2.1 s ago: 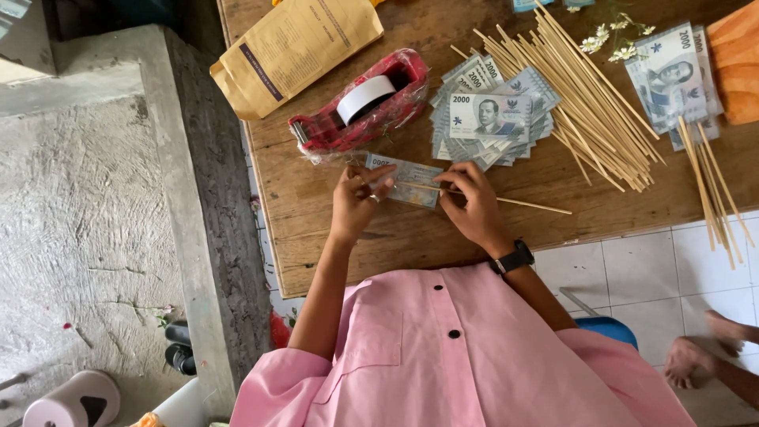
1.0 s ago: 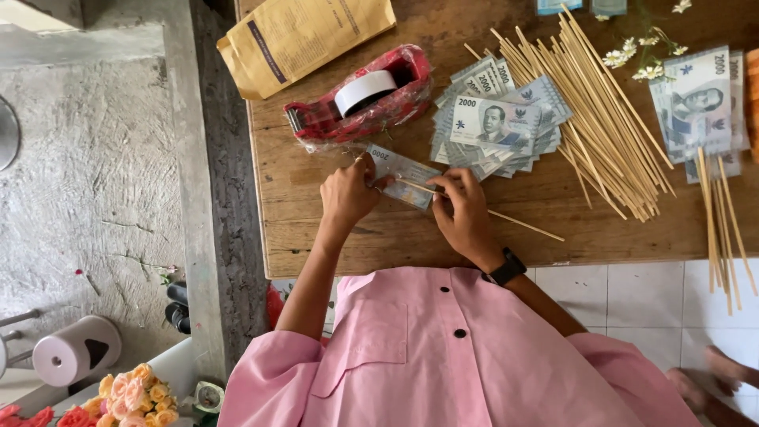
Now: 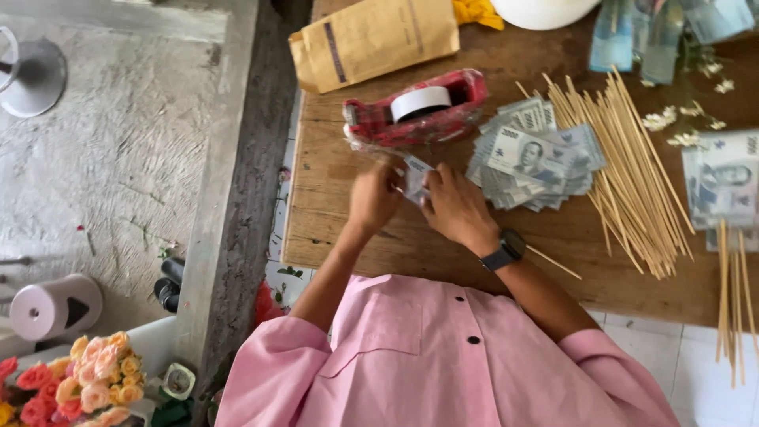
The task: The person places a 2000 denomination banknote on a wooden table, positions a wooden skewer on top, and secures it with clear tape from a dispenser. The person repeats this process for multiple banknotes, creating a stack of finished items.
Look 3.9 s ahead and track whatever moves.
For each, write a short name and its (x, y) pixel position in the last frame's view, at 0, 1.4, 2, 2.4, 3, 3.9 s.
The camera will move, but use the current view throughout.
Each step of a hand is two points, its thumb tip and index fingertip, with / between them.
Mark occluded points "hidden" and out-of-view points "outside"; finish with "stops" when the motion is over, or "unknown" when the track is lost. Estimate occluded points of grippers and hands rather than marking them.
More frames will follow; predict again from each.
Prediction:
2000 banknote in clear sleeve: (416, 179) (418, 188) (432, 184) (435, 178) stops
wooden skewer: (492, 230) (500, 235) (508, 222) (516, 218) (526, 211) (521, 215)
red tape dispenser: (416, 111) (395, 117) (422, 106) stops
left hand: (395, 191)/(401, 168) (323, 133)/(325, 120) (331, 152)/(341, 150) (436, 194)/(444, 175) (439, 197)/(441, 189) (436, 197)/(415, 167)
right hand: (426, 201)/(430, 186) (427, 213)/(424, 191) (452, 206)/(451, 178) (466, 199)/(462, 183) (453, 191)/(452, 172) (444, 204)/(443, 184)

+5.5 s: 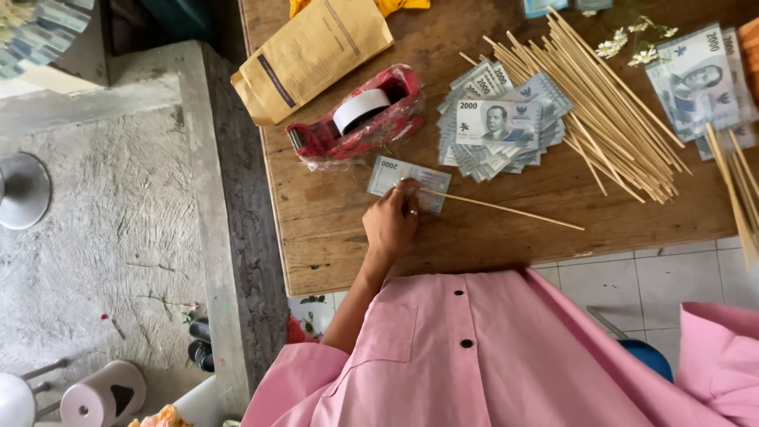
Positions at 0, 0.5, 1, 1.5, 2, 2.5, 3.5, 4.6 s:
2000 banknote in clear sleeve: (409, 184) (414, 187) (414, 187) (414, 187) (431, 192) (429, 189) (443, 188) (443, 195)
wooden skewer: (498, 208) (488, 216) (488, 216) (488, 216) (509, 224) (507, 220) (519, 213) (516, 226)
red tape dispenser: (357, 117) (357, 117) (379, 110) (384, 116) stops
left hand: (413, 194)/(414, 187) (330, 159)/(289, 146) (379, 164)/(337, 135) (349, 142)/(352, 153) (335, 181)/(337, 180) (412, 202)/(417, 191) (428, 188)/(446, 154) (405, 185)/(413, 178)

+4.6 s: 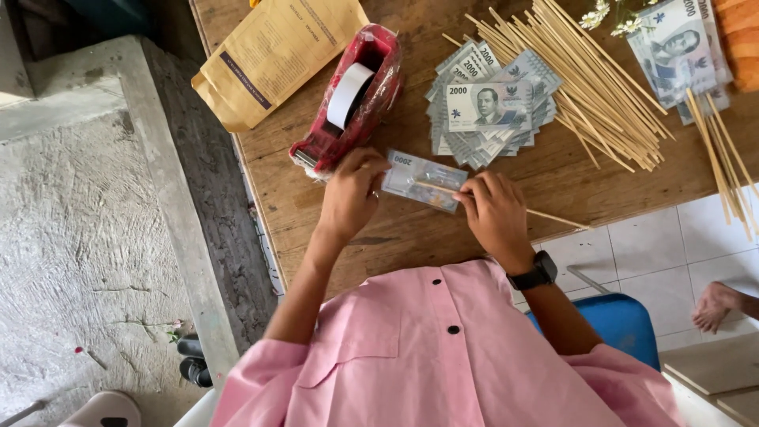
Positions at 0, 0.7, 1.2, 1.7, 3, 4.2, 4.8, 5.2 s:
2000 banknote in clear sleeve: (423, 180) (380, 175) (602, 69) (686, 45) (682, 39) stops
wooden skewer: (503, 205) (463, 217) (629, 154) (742, 154) (734, 142) stops
wooden skewer: hidden hidden hidden hidden (603, 123) (402, 175) (391, 196) (394, 194)
left hand: (383, 174)/(390, 165) (371, 180)/(365, 190) (361, 184)/(365, 181) (373, 201)/(377, 200) (415, 204)/(418, 201) (416, 176)/(422, 173) (394, 189)/(400, 187) (399, 186)/(401, 185)
right hand: (453, 197)/(467, 193) (458, 220)/(464, 214) (630, 173)/(635, 168) (713, 125)/(734, 109) (625, 137)/(634, 125) (450, 197)/(443, 190) (478, 113)/(482, 97) (477, 115)/(476, 90)

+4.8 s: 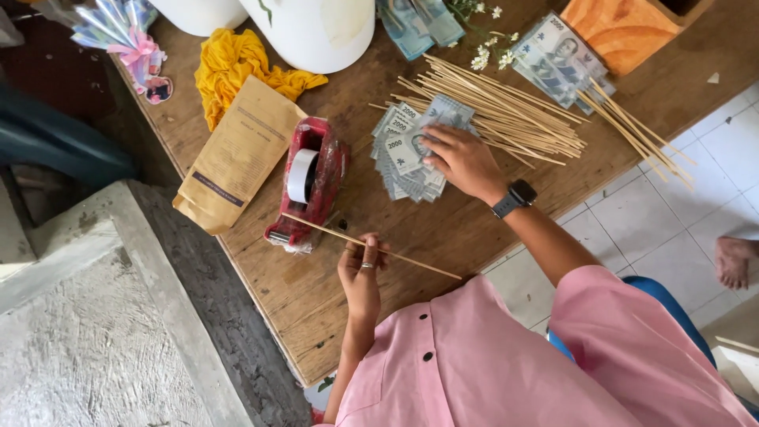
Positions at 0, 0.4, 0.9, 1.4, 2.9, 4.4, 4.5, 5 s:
wooden skewer: (371, 247) (373, 244) (368, 247) (362, 243) (384, 255) (441, 246) stops
2000 banknote in clear sleeve: (420, 146) (420, 147) (417, 126) (381, 219) (372, 259) (371, 242) stops
left hand: (372, 240)/(377, 237) (375, 236)/(378, 235) (370, 240)/(374, 238) (377, 243)/(365, 228) (393, 252)/(387, 261) (354, 247)/(351, 230) stops
right hand: (424, 157)/(423, 144) (425, 159)/(418, 140) (436, 127)/(434, 121) (393, 217)/(400, 205) (395, 262)/(391, 242) (406, 243)/(395, 244) stops

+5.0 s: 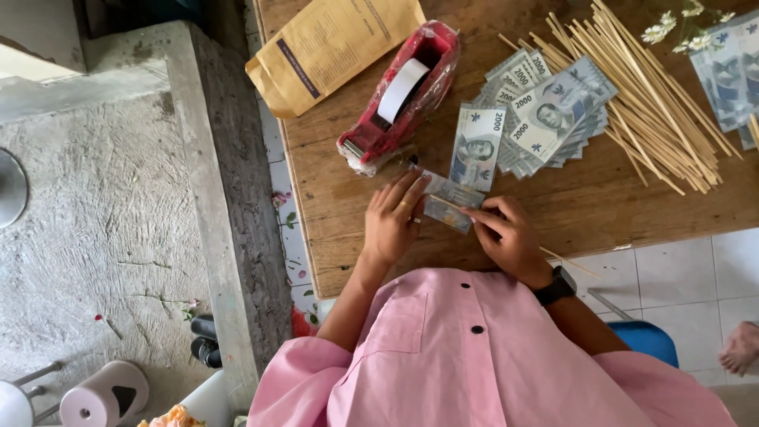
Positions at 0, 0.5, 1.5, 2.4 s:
red tape dispenser: (401, 96) (400, 102) (389, 126) (389, 126)
left hand: (425, 193)/(430, 177) (369, 125)/(362, 138) (362, 201)/(355, 207) (348, 209)/(347, 211)

